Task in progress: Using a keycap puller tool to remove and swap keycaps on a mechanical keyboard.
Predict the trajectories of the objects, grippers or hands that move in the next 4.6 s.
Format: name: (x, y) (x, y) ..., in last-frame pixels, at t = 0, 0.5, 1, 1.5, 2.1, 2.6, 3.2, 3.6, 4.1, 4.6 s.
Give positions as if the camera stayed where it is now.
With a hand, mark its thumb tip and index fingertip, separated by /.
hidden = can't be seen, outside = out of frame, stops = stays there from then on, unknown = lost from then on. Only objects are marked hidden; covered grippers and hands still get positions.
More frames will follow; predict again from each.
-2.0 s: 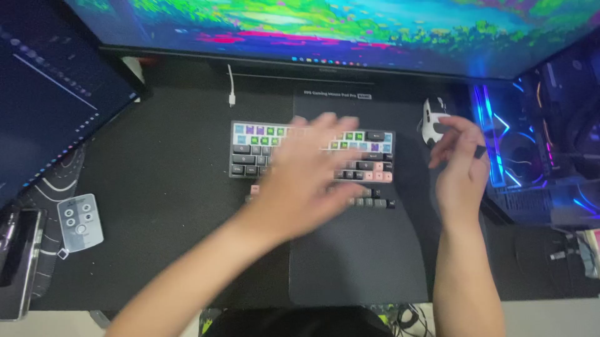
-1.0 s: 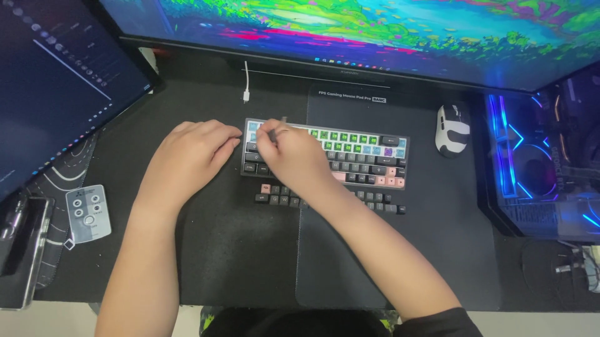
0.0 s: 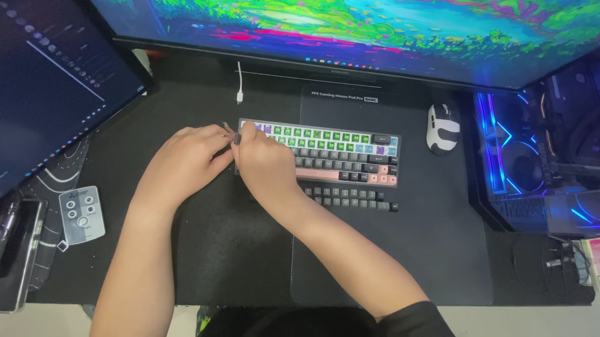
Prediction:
wire keycap puller with dark handle: (235, 137) (252, 127) (265, 125) (334, 172) (345, 178) (338, 184) (335, 183) (324, 167) (277, 139) (283, 118)
wide black Caps Lock keycap: hidden hidden (239, 143) (287, 170) (252, 205) stops
left hand: (238, 154)/(236, 146) (237, 156)/(239, 143) (246, 157)/(250, 133) (281, 185)/(289, 168) (249, 213)/(252, 204) (252, 217)/(234, 211) (255, 213)/(238, 208) (249, 192)/(232, 186) (238, 160)/(233, 153) (244, 153)/(243, 145)
right hand: (241, 137)/(250, 140) (246, 129)/(253, 138) (243, 122)/(250, 138) (308, 164)/(299, 157) (316, 164)/(308, 169) (310, 168)/(304, 172) (313, 164)/(308, 159) (308, 152)/(296, 151) (261, 138)/(263, 145) (263, 121)/(266, 155)

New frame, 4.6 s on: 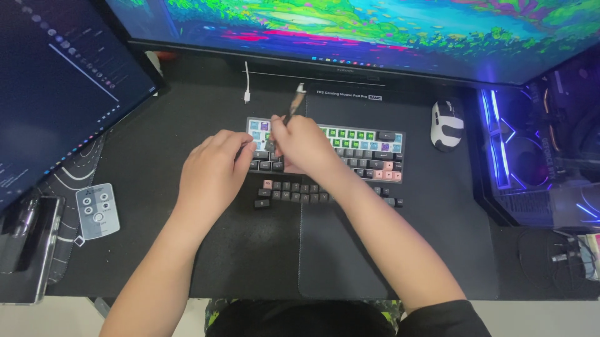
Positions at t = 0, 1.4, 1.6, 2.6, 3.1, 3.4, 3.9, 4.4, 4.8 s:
wire keycap puller with dark handle: (289, 115) (353, 178) (352, 179) (356, 178) (374, 179) (371, 181) (367, 181) (363, 181) (363, 177)
grey letter keycap: (270, 146) (316, 195) (314, 197) (315, 196) (291, 191) (286, 203) (279, 203) stops
left hand: (251, 149)/(250, 141) (310, 204)/(317, 192) (309, 204)/(314, 194) (316, 205)/(325, 186) (287, 197)/(292, 189) (284, 214)/(286, 201) (274, 215)/(276, 196) (272, 215)/(272, 203) (263, 217)/(248, 207)
right hand: (269, 118)/(272, 152) (328, 176)/(320, 173) (327, 177)/(318, 173) (335, 174)/(320, 179) (359, 165)/(337, 172) (354, 168)/(334, 177) (348, 170)/(332, 180) (343, 172)/(328, 180) (350, 163)/(326, 175)

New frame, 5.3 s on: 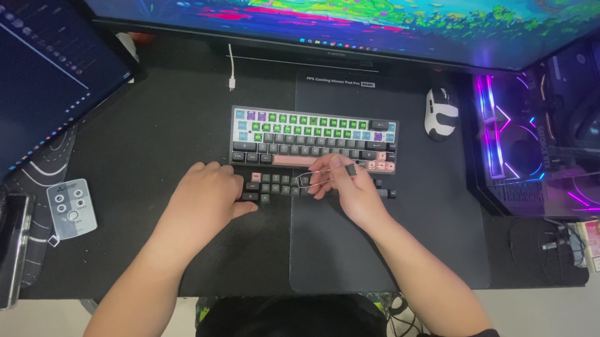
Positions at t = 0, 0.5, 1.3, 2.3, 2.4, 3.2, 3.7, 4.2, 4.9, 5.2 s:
wire keycap puller with dark handle: (349, 170) (346, 171) (252, 125) (293, 122) (301, 138) (334, 182) (329, 183) (330, 182) (340, 173) (334, 163)
grey letter keycap: (268, 138) (268, 138) hidden (265, 141) (271, 150) (282, 193) (273, 204) stops
left hand: (251, 210)/(233, 201) (259, 210)/(230, 194) (242, 147)/(243, 133) (261, 153)/(261, 131) (268, 161)/(268, 140) (277, 204)/(273, 196) (277, 215)/(274, 200) (276, 211)/(276, 201) (274, 215)/(267, 201) (256, 188)/(250, 170)
right hand: (337, 157)/(312, 169) (334, 155)/(309, 165) (251, 131)/(263, 131) (264, 116)/(267, 149) (276, 128)/(278, 158) (310, 168)/(298, 160) (303, 172)/(295, 161) (299, 173)/(292, 165) (317, 158)/(305, 157) (313, 153)/(304, 150)

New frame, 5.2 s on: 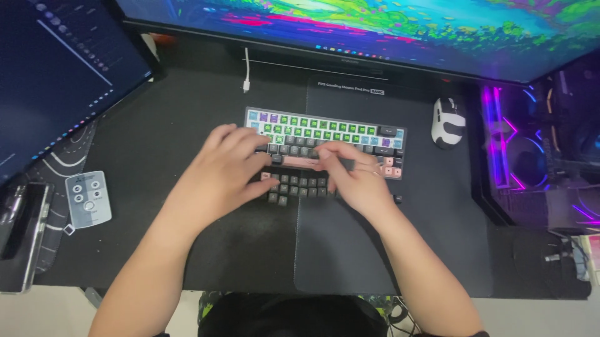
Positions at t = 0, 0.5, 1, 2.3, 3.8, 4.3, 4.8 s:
wire keycap puller with dark handle: (346, 164) (315, 136) (300, 109) (366, 192) (357, 176) (325, 138) (299, 124)
grey letter keycap: (289, 139) (289, 139) hidden (297, 205) hidden (294, 201) (294, 201)
grey letter keycap: (299, 141) (299, 141) (299, 141) (299, 141) (299, 141) (299, 141) (309, 159)
left hand: (270, 185)/(265, 168) (269, 168)/(267, 152) (268, 162)/(268, 143) (295, 216)/(298, 204) (293, 202)/(301, 166) (280, 161)/(287, 135) (277, 160)/(281, 135)
right hand: (326, 154)/(317, 151) (298, 131)/(295, 139) (283, 116)/(291, 141) (342, 172)/(331, 165) (332, 166)/(331, 154) (305, 131)/(302, 134) (286, 126)/(297, 142)

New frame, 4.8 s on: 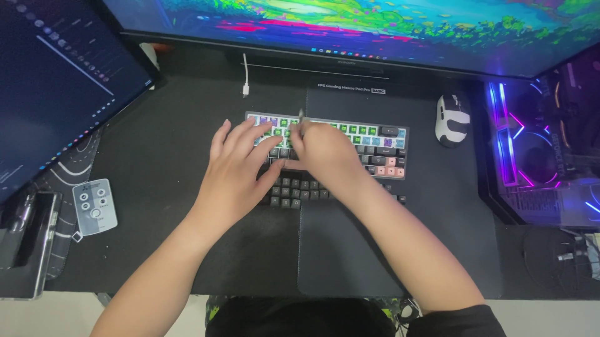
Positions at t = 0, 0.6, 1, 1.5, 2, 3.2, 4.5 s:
wire keycap puller with dark handle: (300, 126) (371, 172) (394, 197) (386, 196) (383, 203) (371, 214) (391, 195)
grey letter keycap: (311, 161) (323, 184) (329, 187) (336, 191) (343, 194) (340, 195) hidden
left hand: (279, 163)/(282, 138) (324, 195)/(326, 170) (349, 203)/(356, 183) (336, 206)/(344, 192) (337, 205)/(337, 197) (340, 201)/(339, 193) (307, 218)/(308, 209)
right hand: (287, 128)/(299, 144) (339, 159)/(332, 192) (370, 176)/(357, 184) (366, 178)/(352, 173) (356, 183)/(347, 172) (345, 187)/(346, 186) (360, 175)/(359, 173)

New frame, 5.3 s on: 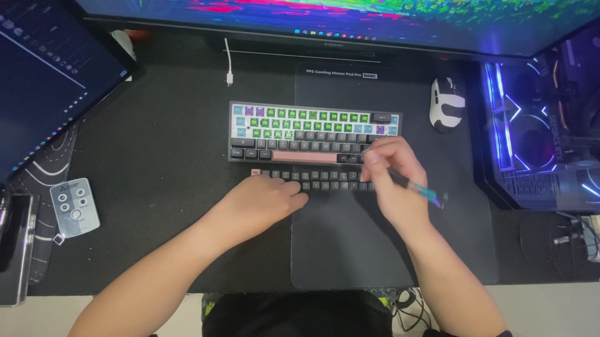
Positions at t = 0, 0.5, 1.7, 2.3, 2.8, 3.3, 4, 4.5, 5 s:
wire keycap puller with dark handle: (398, 179) (361, 150) (322, 111) (359, 180) (360, 171) (389, 160) (382, 163) (377, 153) (344, 132)
grey letter keycap: (299, 135) (299, 135) (297, 138) (317, 179) (318, 179) (313, 199) hidden hidden hidden
left hand: (281, 206)/(288, 205) (299, 195)/(295, 192) (285, 152)/(286, 139) (313, 189)/(317, 174) (314, 187)/(317, 171) (311, 206)/(310, 194) (306, 204)/(310, 195) (312, 202)/(310, 174) (295, 167)/(289, 139)
right hand: (372, 152)/(365, 163) (343, 139)/(331, 131) (299, 107)/(302, 140) (333, 165)/(317, 167) (333, 163)/(325, 164) (361, 142)/(350, 148) (357, 140)/(343, 144) (358, 136)/(351, 132) (327, 134)/(327, 137)

